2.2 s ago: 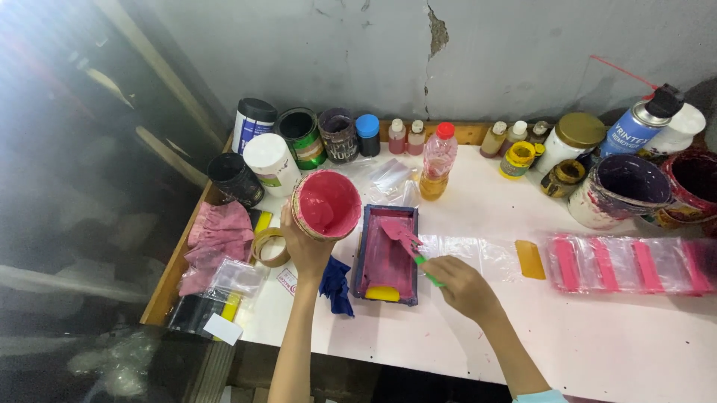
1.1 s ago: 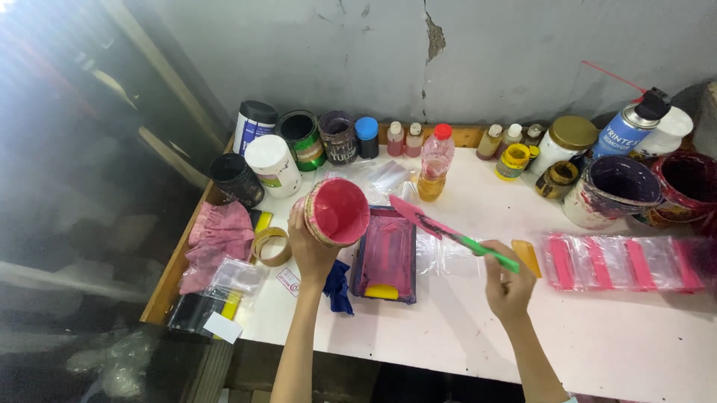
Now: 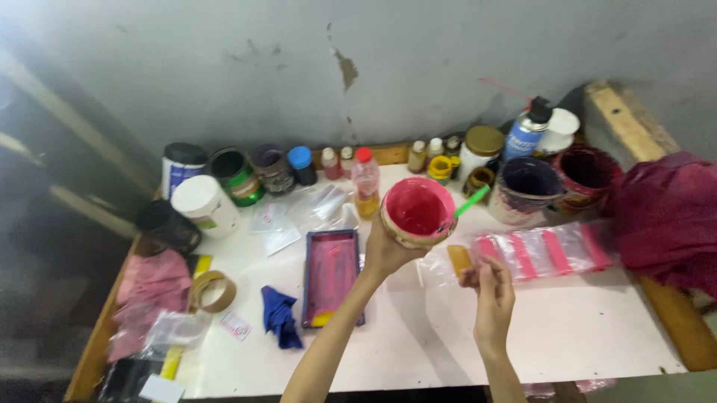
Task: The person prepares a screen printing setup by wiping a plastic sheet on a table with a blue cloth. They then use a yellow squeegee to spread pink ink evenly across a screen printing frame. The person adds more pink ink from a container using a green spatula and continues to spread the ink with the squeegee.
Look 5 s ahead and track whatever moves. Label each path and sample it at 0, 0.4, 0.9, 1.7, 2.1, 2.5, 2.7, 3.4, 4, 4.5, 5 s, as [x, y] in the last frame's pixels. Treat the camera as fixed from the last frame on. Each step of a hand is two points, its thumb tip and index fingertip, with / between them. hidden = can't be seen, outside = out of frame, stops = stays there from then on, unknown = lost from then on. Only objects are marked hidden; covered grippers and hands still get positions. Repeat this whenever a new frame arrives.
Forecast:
pink ink tub: [418, 214] [415, 189] stops
green-handled spatula: [459, 210] [450, 172] [390, 170] stops
blue cloth: [280, 316] [280, 316] [280, 316] [273, 317] [260, 309] [253, 304] [248, 302] [247, 317] stops
yellow squeegee: [324, 319] [324, 319] [324, 319] [324, 319] [324, 319] [324, 319] [324, 319] [324, 319] [327, 320] [325, 320] [331, 247]
left hand: [407, 221]/[405, 195] [438, 213]/[401, 176] [395, 237]/[409, 232] [272, 315]/[274, 324] [256, 315]/[265, 316] [249, 311]/[258, 327] [257, 309]/[266, 321] [262, 319]/[264, 314] [318, 342]/[304, 278] [314, 326]/[318, 256] [306, 327]/[306, 260]
right hand: [484, 267]/[478, 258] [479, 273]/[471, 266] [455, 269]/[447, 263] [309, 305]/[303, 296] [281, 307]/[272, 300] [272, 300]/[266, 294] [265, 303]/[261, 307] [261, 316]/[257, 316] [333, 331]/[330, 317] [329, 325]/[329, 317] [336, 252]/[337, 252]

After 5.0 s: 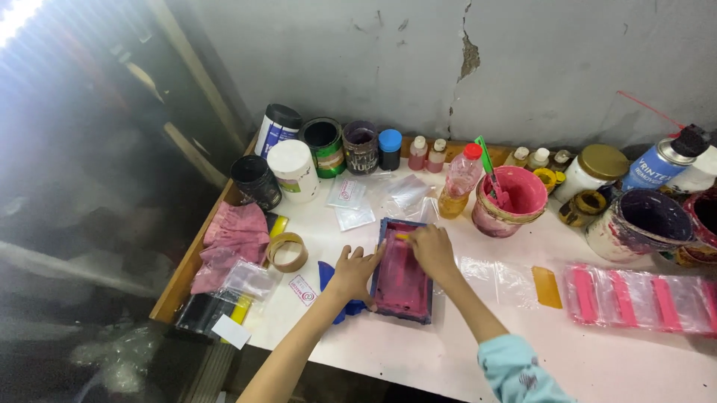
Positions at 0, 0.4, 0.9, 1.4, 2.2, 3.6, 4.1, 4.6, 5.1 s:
yellow squeegee: [407, 237] [402, 252] [402, 239] [397, 258] [402, 240] [399, 248] [397, 247] [390, 285] [396, 250]
right hand: [408, 243]/[408, 243] [401, 255]/[401, 255] [404, 240]/[405, 245] [402, 262]/[400, 262] [403, 243]/[399, 240] [406, 251]/[398, 251] [408, 253]/[396, 244] [401, 295]/[393, 284] [404, 254]/[394, 254]

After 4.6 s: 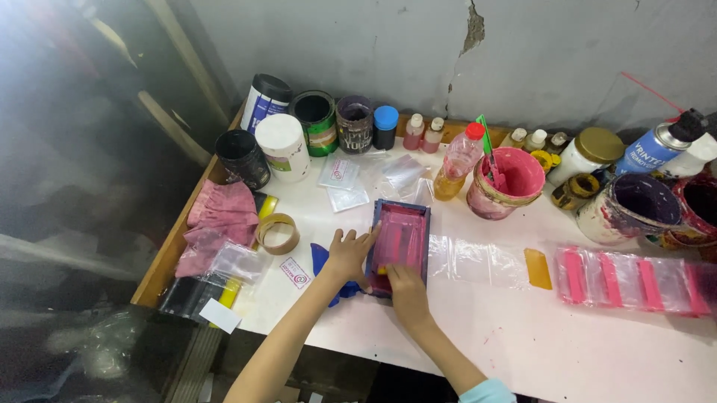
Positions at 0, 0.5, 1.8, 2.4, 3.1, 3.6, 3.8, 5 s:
yellow squeegee: [388, 270] [394, 233] [388, 266] [402, 226] [398, 226] [400, 222] [400, 230] [391, 265]
right hand: [394, 278]/[386, 267] [398, 237]/[388, 237] [396, 276]/[386, 264] [407, 233]/[396, 226] [403, 231]/[393, 230] [404, 226]/[394, 225] [406, 239]/[394, 230] [404, 270]/[391, 262]

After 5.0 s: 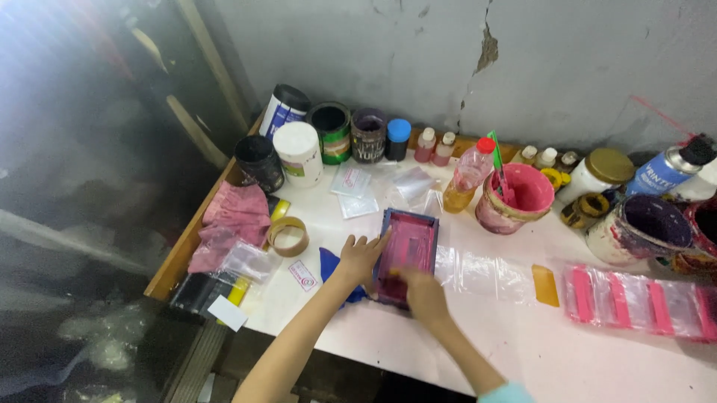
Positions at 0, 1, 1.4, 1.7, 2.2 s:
yellow squeegee: [397, 274] [400, 242] [398, 265] [406, 231] [404, 267]
right hand: [410, 280]/[398, 272] [405, 244]/[393, 246] [407, 268]/[397, 264] [413, 238]/[401, 231] [421, 280]/[396, 266]

